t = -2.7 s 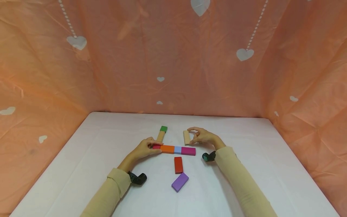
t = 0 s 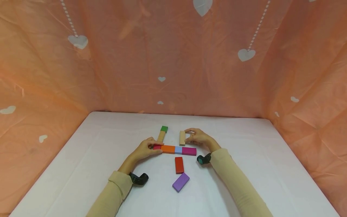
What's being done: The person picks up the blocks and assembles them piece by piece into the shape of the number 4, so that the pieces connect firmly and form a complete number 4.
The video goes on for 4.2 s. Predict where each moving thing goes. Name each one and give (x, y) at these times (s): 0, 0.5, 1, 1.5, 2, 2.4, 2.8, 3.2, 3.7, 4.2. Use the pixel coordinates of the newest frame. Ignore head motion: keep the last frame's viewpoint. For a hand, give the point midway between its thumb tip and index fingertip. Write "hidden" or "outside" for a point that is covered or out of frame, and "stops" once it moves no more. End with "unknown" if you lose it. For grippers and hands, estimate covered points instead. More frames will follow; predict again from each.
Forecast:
right hand: (183, 137) (182, 137) (181, 137) (181, 138) (180, 138) (180, 138) (180, 139) (180, 138) (181, 138) (180, 146)

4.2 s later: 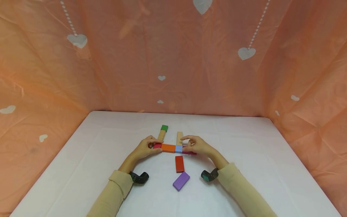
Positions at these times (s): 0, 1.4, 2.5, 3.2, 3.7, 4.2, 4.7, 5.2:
right hand: (180, 145) (179, 163) (178, 164) (178, 164) (177, 163) (177, 163) stops

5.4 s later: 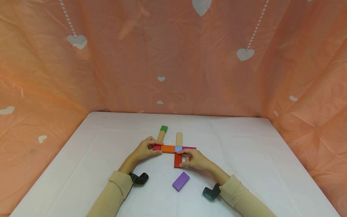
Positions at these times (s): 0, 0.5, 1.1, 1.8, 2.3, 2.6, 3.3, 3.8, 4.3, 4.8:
right hand: (177, 160) (177, 163) (177, 170) (180, 176) (185, 178) (184, 175) (178, 179) (177, 181) stops

